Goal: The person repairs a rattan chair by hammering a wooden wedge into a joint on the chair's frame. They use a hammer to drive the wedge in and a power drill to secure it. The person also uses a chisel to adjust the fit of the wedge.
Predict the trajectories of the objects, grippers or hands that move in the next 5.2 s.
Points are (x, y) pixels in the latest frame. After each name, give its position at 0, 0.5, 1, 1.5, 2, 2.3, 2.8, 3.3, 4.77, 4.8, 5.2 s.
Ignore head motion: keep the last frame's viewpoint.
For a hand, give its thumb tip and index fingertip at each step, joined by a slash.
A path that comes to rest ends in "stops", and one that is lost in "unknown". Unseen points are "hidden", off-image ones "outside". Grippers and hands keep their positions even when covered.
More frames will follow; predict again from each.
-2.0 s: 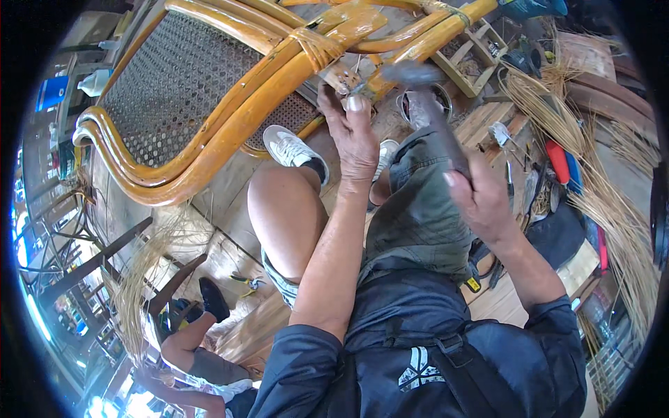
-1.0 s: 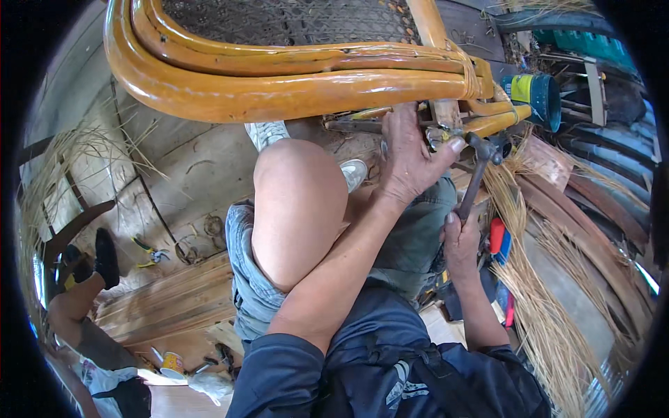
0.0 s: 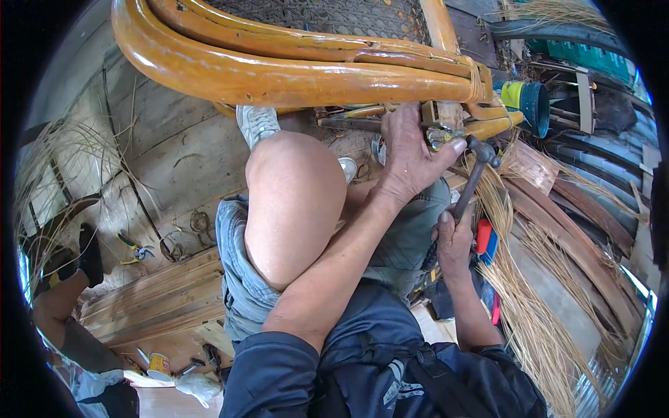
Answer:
rattan chair: (314, 57) (322, 48) (315, 23) (328, 16) (325, 11) (326, 12) (300, 14) (300, 14) outside outside outside
hammer: (473, 181) (468, 181) (475, 212) (457, 264) (445, 263) (444, 263) (454, 280) stops
left hand: (452, 147)/(425, 96) (448, 140)/(422, 92) (427, 109)/(411, 82) (429, 97)/(420, 81) (436, 100)/(423, 78) (440, 103)/(421, 76) (363, 142)/(354, 135) (422, 165)/(404, 146) (351, 1)/outside outside unknown
right hand: (446, 212)/(447, 213) (441, 211)/(444, 209) (455, 231)/(450, 229) (446, 276)/(446, 274) (436, 276)/(439, 273) (435, 276)/(438, 273) (450, 229)/(452, 219) (448, 185)/(446, 174) (415, 227)/(427, 217) stops

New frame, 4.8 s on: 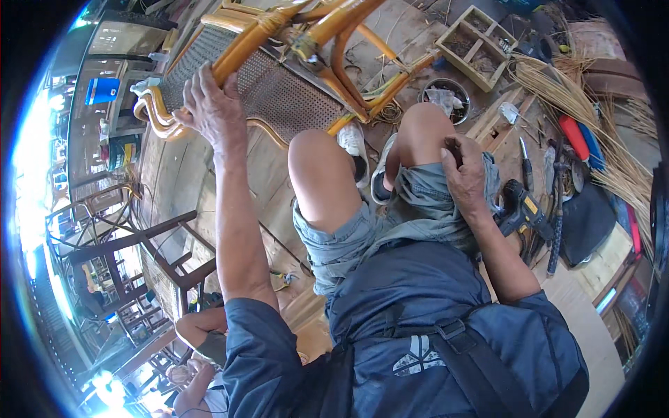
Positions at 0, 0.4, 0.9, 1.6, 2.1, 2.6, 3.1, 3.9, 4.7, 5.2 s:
rattan chair: (272, 68) (265, 70) (267, 67) (261, 57) stops
black-handled knife: (526, 167) (526, 167) (526, 167) (522, 150) (527, 165) stops
small wooden wedge: hidden hidden hidden hidden hidden hidden (283, 38) (280, 58) (255, 32) (257, 33)
left hand: (238, 75)/(208, 64) (180, 53)/(161, 51) (178, 53)/(153, 56) (260, 76)/(251, 77) (277, 80)/(271, 76) (276, 62)/(271, 60) (287, 47)/(286, 39) (270, 54)/(272, 57) (259, 35)/(249, 35) (253, 25)/(252, 37)
right hand: (446, 154)/(451, 139) (447, 153)/(452, 137) (449, 153)/(457, 131) (524, 154)/(525, 148) (542, 130)/(546, 128) (541, 98)/(541, 95) (306, 25)/(300, 32) (290, 63)/(292, 48) (272, 41)/(275, 32) (270, 41)/(271, 33)

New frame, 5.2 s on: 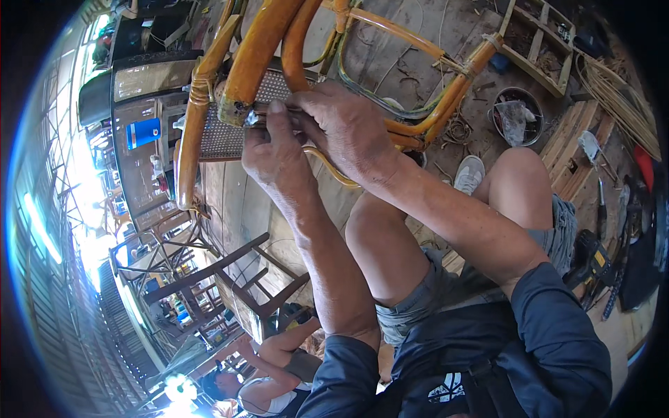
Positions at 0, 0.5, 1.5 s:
rattan chair: (277, 84) (314, 86) (272, 149)
left hand: (275, 102)/(281, 109) (276, 102)/(276, 107) (304, 102)/(298, 90)
right hand: (306, 118)/(304, 107) (319, 124)/(312, 108) (323, 95)/(316, 87)

